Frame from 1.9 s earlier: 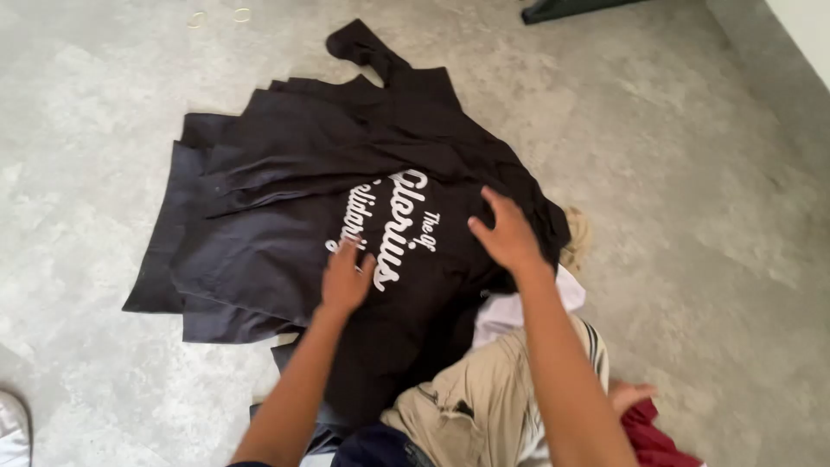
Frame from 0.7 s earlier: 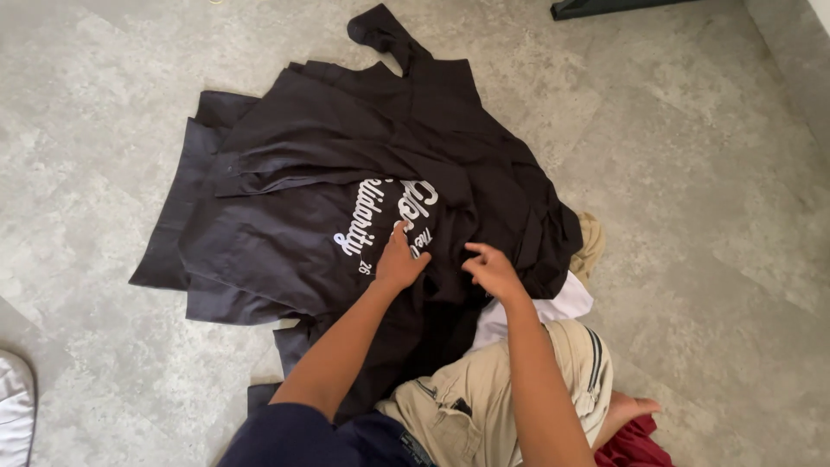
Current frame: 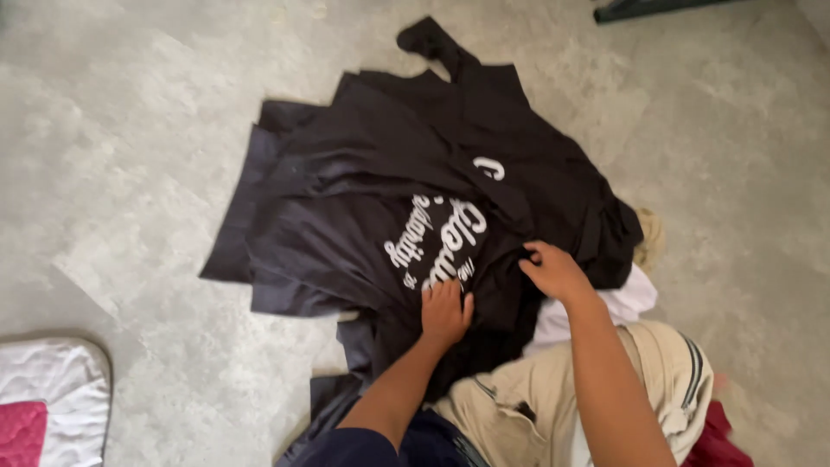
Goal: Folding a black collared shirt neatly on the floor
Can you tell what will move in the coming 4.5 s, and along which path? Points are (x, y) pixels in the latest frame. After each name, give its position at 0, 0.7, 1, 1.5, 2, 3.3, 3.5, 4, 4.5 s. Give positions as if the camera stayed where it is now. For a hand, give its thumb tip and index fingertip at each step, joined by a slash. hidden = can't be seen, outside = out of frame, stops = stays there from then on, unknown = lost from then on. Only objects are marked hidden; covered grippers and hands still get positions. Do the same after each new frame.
black collared shirt with white lettering: (405, 240) (410, 229) (415, 215) (411, 224) (412, 234) (704, 242) outside outside outside
red and white garment: (717, 441) (717, 441) (717, 441) (717, 441) (717, 441) (717, 441) (717, 441) (717, 441) outside
left hand: (472, 295)/(460, 285) (479, 293)/(464, 283) (482, 283)/(467, 274) (466, 293)/(462, 294) (483, 251)/(463, 262) (740, 307)/(735, 293) outside outside outside
right hand: (522, 260)/(527, 247) (518, 224)/(524, 209) (513, 220)/(532, 192) (521, 235)/(514, 220) (502, 251)/(501, 233) (827, 319)/(828, 315) outside outside outside

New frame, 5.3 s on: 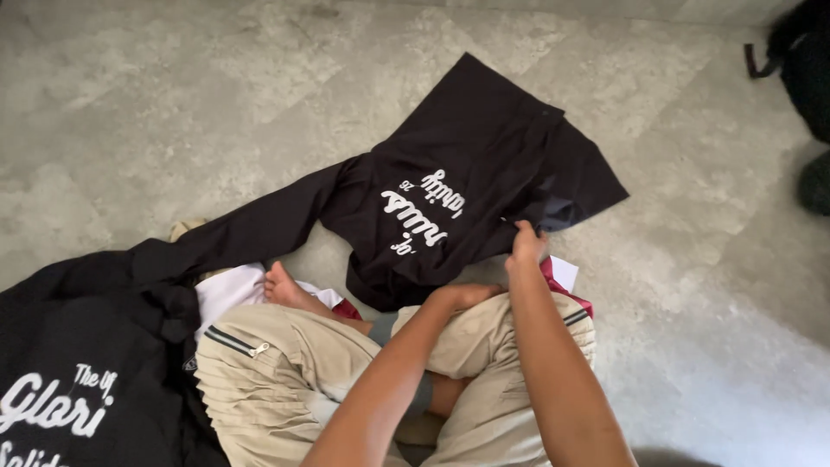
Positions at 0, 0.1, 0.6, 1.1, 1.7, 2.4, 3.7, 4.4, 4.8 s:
black collared shirt with white lettering: (467, 182) (470, 178) (436, 187) (438, 196) (451, 195) (443, 197) (445, 216) (441, 159) (429, 115)
red and white garment: (558, 279) (559, 275) (545, 277) (545, 277) (465, 295) (446, 243) stops
left hand: (511, 281)/(497, 290) (499, 290)/(484, 298) (363, 241)/(341, 229) (381, 272)/(355, 240) (388, 270)/(361, 248) (396, 287)/(389, 272) (366, 237)/(347, 211) (389, 199)/(364, 153) (377, 154)/(357, 103)
right hand: (516, 213)/(536, 221) (521, 212)/(528, 223) (441, 249)/(448, 266) (516, 262)/(521, 269) (539, 303)/(537, 305) (305, 242)/(265, 208) (492, 242)/(493, 219) (449, 199)/(477, 169) (449, 143)/(461, 127)

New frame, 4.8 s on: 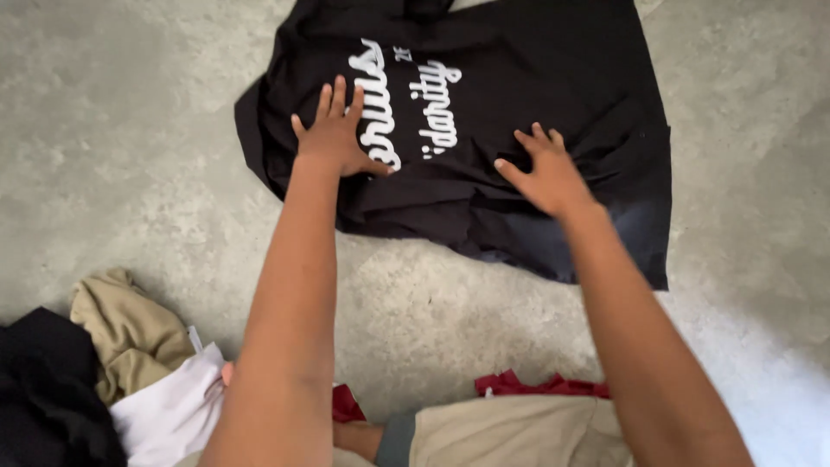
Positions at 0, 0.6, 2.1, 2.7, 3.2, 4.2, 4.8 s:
black collared shirt with white lettering: (473, 117) (487, 182) (473, 160) (481, 225) (481, 269) (471, 252) (465, 191)
left hand: (389, 175)/(358, 85) (349, 297)/(363, 254) (284, 235)/(261, 231) (395, 367)/(375, 325) (396, 368)/(390, 345) (378, 324)/(385, 306) (375, 272)/(376, 257)
right hand: (500, 165)/(518, 133) (417, 437)/(406, 411) (676, 272)/(709, 275) (440, 396)/(445, 386) outside outside (381, 359)/(396, 350)

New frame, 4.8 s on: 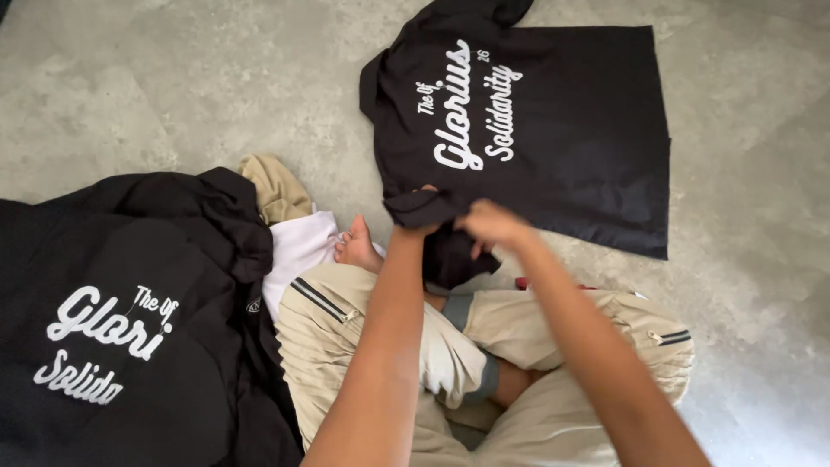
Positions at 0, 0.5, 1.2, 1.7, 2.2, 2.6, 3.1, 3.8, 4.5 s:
left hand: (437, 202)/(437, 196) (439, 175)/(415, 186) (389, 178)/(385, 184) (402, 184)/(385, 190) (407, 190)/(393, 199) (424, 187)/(399, 186) (424, 162)/(389, 185) (419, 183)/(402, 200) (415, 187)/(393, 198)
right hand: (453, 229)/(460, 232) (469, 202)/(500, 169) (471, 220)/(477, 218) (640, 255)/(654, 259) (660, 233)/(671, 231) (477, 162)/(493, 151) (484, 97)/(498, 70) (485, 78)/(498, 97) (514, 113)/(518, 119)

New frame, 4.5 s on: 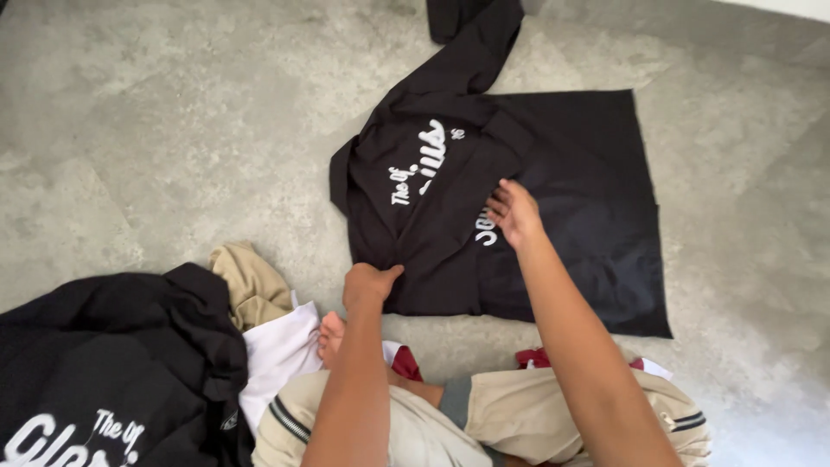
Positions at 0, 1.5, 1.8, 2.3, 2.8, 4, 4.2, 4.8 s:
black collared shirt with white lettering: (499, 201) (501, 197) (506, 195) (511, 209) (507, 219) (503, 218) stops
left hand: (400, 270)/(378, 279) (461, 287)/(435, 247) (465, 287)/(435, 244) (467, 302)/(432, 268) (423, 305)/(416, 267) (456, 318)/(464, 299) (452, 318)/(459, 297) (447, 309)/(452, 292)
right hand: (499, 180)/(504, 182) (509, 142)/(514, 116) (517, 133)/(530, 110) (650, 265)/(646, 249) (607, 300)/(612, 293) (586, 341)/(594, 326) (584, 337)/(585, 323) (587, 325)/(581, 324)

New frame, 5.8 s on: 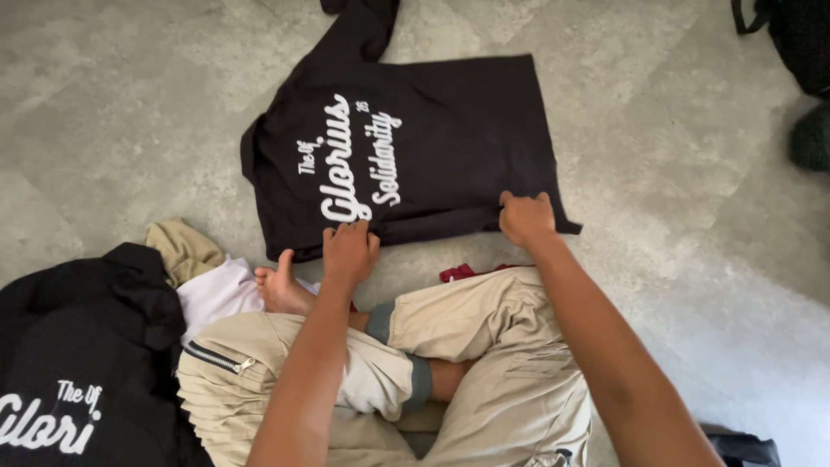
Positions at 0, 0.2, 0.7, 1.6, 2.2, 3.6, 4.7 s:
left hand: (371, 233)/(365, 238) (373, 220)/(361, 220) (385, 177)/(363, 180) (320, 193)/(299, 187) (324, 210)/(316, 195) (361, 216)/(350, 207) (331, 207)/(322, 191)
right hand: (509, 212)/(507, 206) (507, 193)/(508, 188) (508, 176)/(522, 191) (497, 184)/(512, 156) (488, 233)/(504, 201) (481, 223)/(486, 212) (461, 218)/(464, 196)

